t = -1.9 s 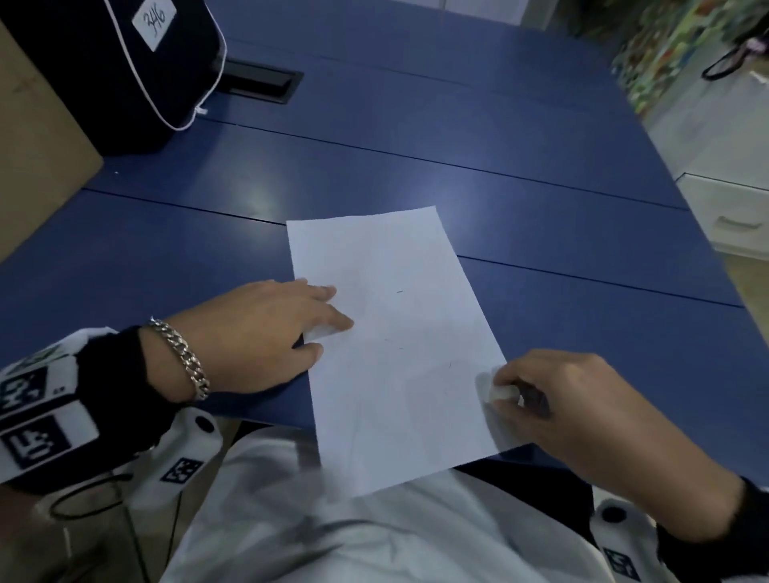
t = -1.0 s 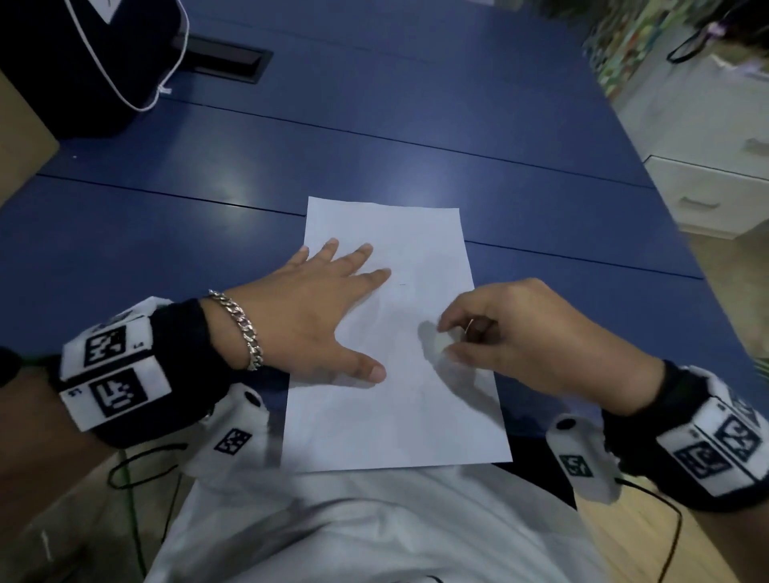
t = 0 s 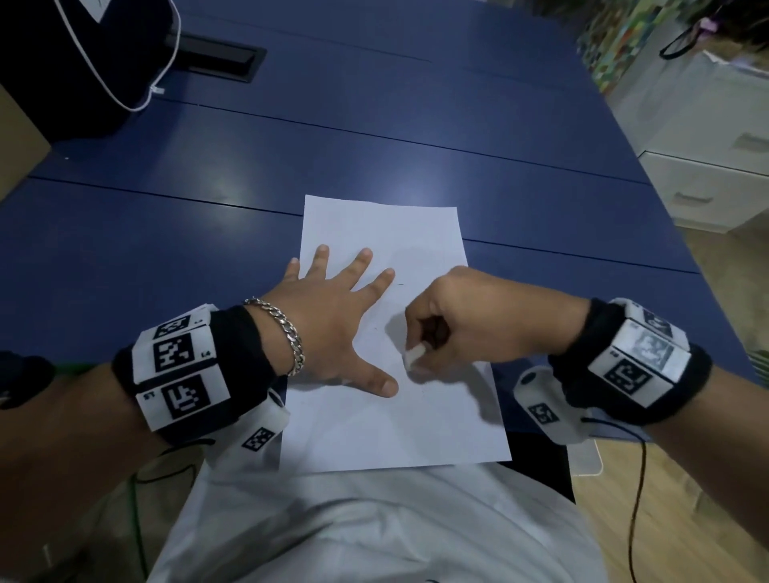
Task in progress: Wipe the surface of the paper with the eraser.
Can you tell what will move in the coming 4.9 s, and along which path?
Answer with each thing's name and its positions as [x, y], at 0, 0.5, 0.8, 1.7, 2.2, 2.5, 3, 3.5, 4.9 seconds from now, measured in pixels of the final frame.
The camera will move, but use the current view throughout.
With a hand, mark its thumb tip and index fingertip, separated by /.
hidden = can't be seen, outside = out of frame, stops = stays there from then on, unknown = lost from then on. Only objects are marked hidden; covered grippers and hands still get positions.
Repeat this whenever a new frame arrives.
white sheet of paper: [387, 322] [387, 322] [387, 322] [387, 322] [387, 327] [384, 340] [378, 353] [379, 351] [391, 348]
small white eraser: [415, 355] [430, 308] [410, 285] [409, 345] [431, 319] [461, 354] [427, 281] [405, 291] [436, 294]
left hand: [398, 390]/[391, 268] [397, 378]/[394, 260] [394, 379]/[387, 256] [395, 379]/[389, 256] [392, 385]/[388, 253] [350, 365]/[337, 235] [394, 345]/[386, 238] [397, 358]/[390, 253] [397, 376]/[414, 270]
right hand: [411, 368]/[419, 350] [429, 323]/[426, 308] [409, 292]/[409, 285] [409, 356]/[419, 345] [430, 330]/[431, 322] [459, 360]/[469, 356] [428, 292]/[421, 278] [404, 301]/[409, 295] [438, 300]/[436, 295]

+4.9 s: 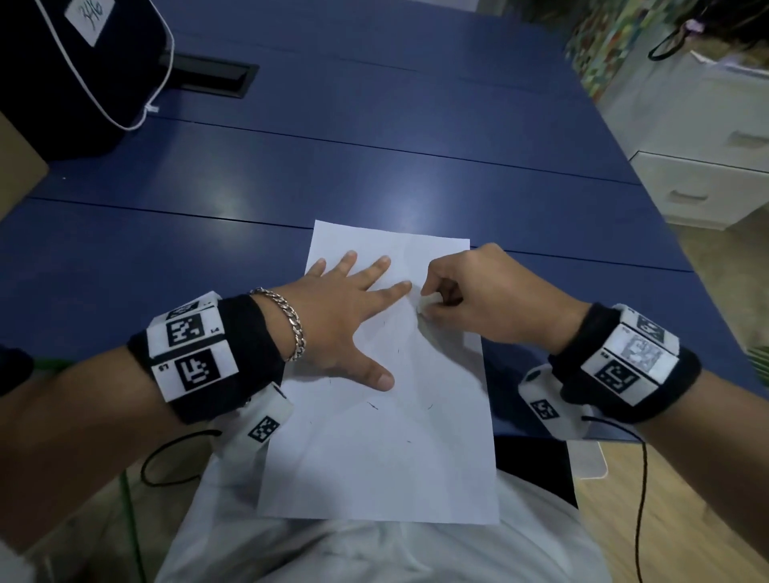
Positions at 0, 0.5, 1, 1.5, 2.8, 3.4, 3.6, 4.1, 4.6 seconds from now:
white sheet of paper: [386, 356] [388, 352] [388, 352] [388, 352] [388, 358] [381, 342] stops
small white eraser: [429, 301] [420, 330] [432, 316] [426, 384] [476, 338] [470, 378] [443, 357] [442, 364] [454, 374]
left hand: [392, 384]/[407, 278] [393, 385]/[408, 274] [398, 381]/[412, 281] [399, 381]/[415, 281] [399, 382]/[410, 274] [414, 419]/[433, 300] [418, 420]/[433, 300] [418, 419]/[418, 288] [420, 419]/[418, 283]
right hand: [431, 307]/[429, 302] [421, 334]/[426, 336] [433, 323]/[434, 324] [426, 398]/[440, 388] [478, 349]/[471, 343] [467, 386]/[466, 377] [443, 362]/[439, 356] [446, 366]/[454, 369] [453, 382]/[452, 376]

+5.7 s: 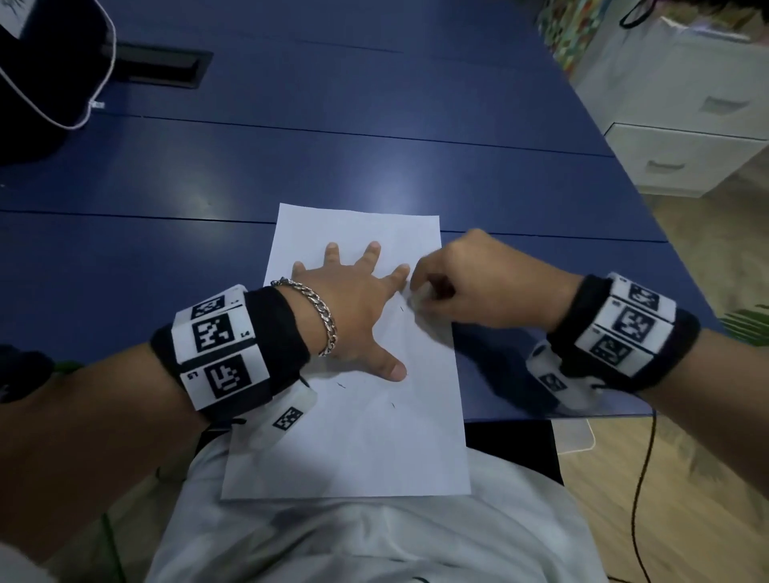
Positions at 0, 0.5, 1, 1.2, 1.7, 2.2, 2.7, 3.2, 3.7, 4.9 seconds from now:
white sheet of paper: [353, 339] [353, 339] [318, 370] [319, 367] [330, 357] [330, 357] [330, 357] [330, 357] [330, 357] [346, 277]
small white eraser: [419, 295] [417, 302] [409, 365] [434, 319] [401, 345] [419, 324] [459, 275] [429, 285] [420, 303] [491, 306]
left hand: [405, 378]/[405, 262] [404, 379]/[402, 261] [346, 394]/[405, 290] [379, 382]/[413, 269] [376, 389]/[412, 275] [378, 389]/[413, 272] [377, 385]/[412, 271] [396, 377]/[416, 256] [396, 378]/[408, 250] [409, 348]/[429, 267]
right hand: [422, 300]/[423, 306] [423, 302]/[424, 310] [413, 367]/[416, 369] [433, 324]/[429, 317] [407, 345]/[422, 354] [421, 325]/[440, 333] [460, 282]/[465, 290] [429, 285]/[433, 289] [429, 305]/[433, 309] [488, 314]/[484, 303]

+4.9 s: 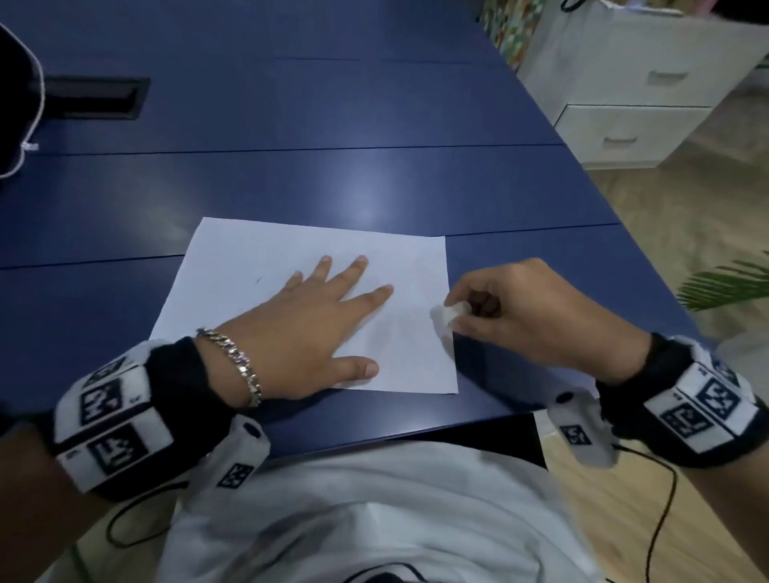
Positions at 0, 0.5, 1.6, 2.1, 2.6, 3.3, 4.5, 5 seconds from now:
white sheet of paper: [308, 301] [309, 301] [315, 301] [313, 300] [313, 300] [314, 330] [337, 299] [338, 301]
small white eraser: [454, 313] [416, 353] [454, 315] [418, 343] [429, 312] [430, 313] [394, 315] [382, 355]
left hand: [377, 365]/[389, 281] [417, 387]/[413, 281] [393, 398]/[397, 264] [416, 398]/[390, 268] [416, 399]/[391, 269] [364, 412]/[348, 267] [356, 419]/[377, 281] [357, 419]/[359, 267]
right hand: [452, 321]/[447, 310] [418, 355]/[423, 359] [454, 322]/[448, 315] [422, 349]/[410, 339] [430, 316]/[428, 320] [431, 324]/[421, 312] [400, 317]/[406, 329] [391, 354]/[398, 363]

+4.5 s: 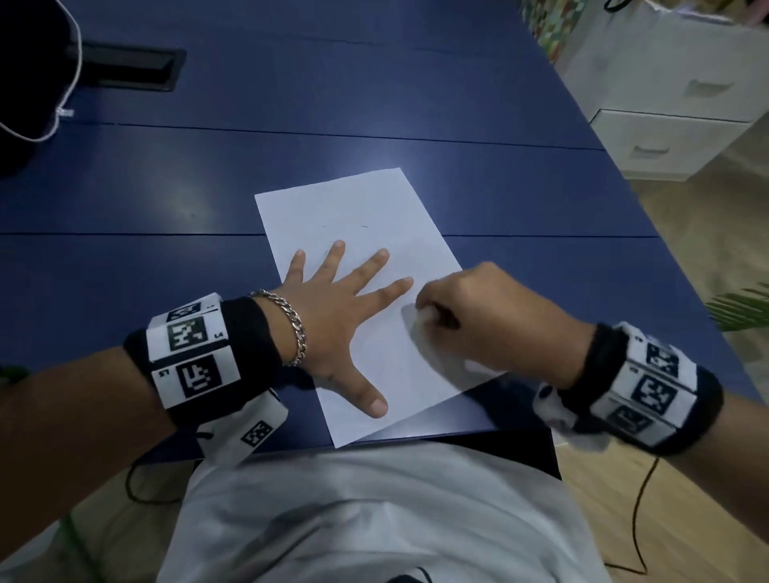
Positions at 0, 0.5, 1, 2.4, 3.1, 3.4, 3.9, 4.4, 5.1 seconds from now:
small white eraser: [427, 314] [412, 353] [458, 347] [388, 304] [391, 330] [409, 320] [399, 370] [408, 294] [388, 297]
left hand: [381, 416]/[409, 277] [383, 417]/[392, 261] [337, 372]/[345, 249] [370, 420]/[369, 273] stops
right hand: [432, 317]/[437, 328] [421, 353]/[427, 363] [457, 351]/[453, 344] [388, 307]/[392, 313] [397, 334]/[397, 341] [416, 327]/[415, 335] [404, 378]/[406, 383] [418, 299]/[410, 304] [403, 299]/[403, 309]

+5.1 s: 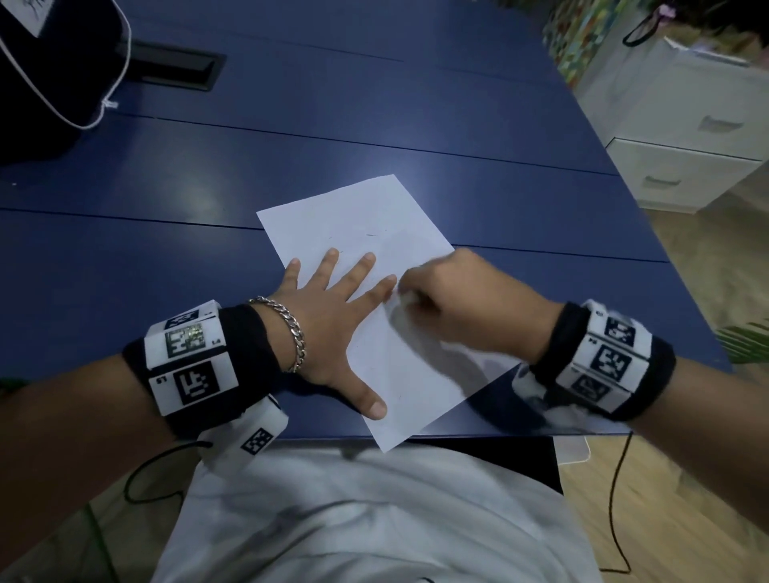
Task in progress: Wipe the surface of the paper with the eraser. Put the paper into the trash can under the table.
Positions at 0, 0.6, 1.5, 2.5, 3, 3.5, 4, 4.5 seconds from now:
white sheet of paper: [381, 299] [381, 299] [387, 299] [377, 293] [359, 290] [357, 295] [373, 348] [385, 402]
small white eraser: [407, 298] [478, 305] [494, 312] [575, 353] [544, 339] [551, 342] [554, 350] [554, 350]
left hand: [381, 416]/[392, 274] [384, 416]/[391, 271] [440, 392]/[467, 287] [317, 237]/[353, 214] [315, 297]/[286, 287] [371, 372]/[329, 308] [329, 260]/[326, 255] [336, 288]/[317, 244]
right hand: [422, 301]/[421, 310] [479, 313]/[469, 308] [495, 315]/[484, 310] [567, 358]/[570, 355] [543, 340]/[553, 348] [547, 343]/[568, 352] [433, 480]/[413, 461] [485, 528]/[457, 518]

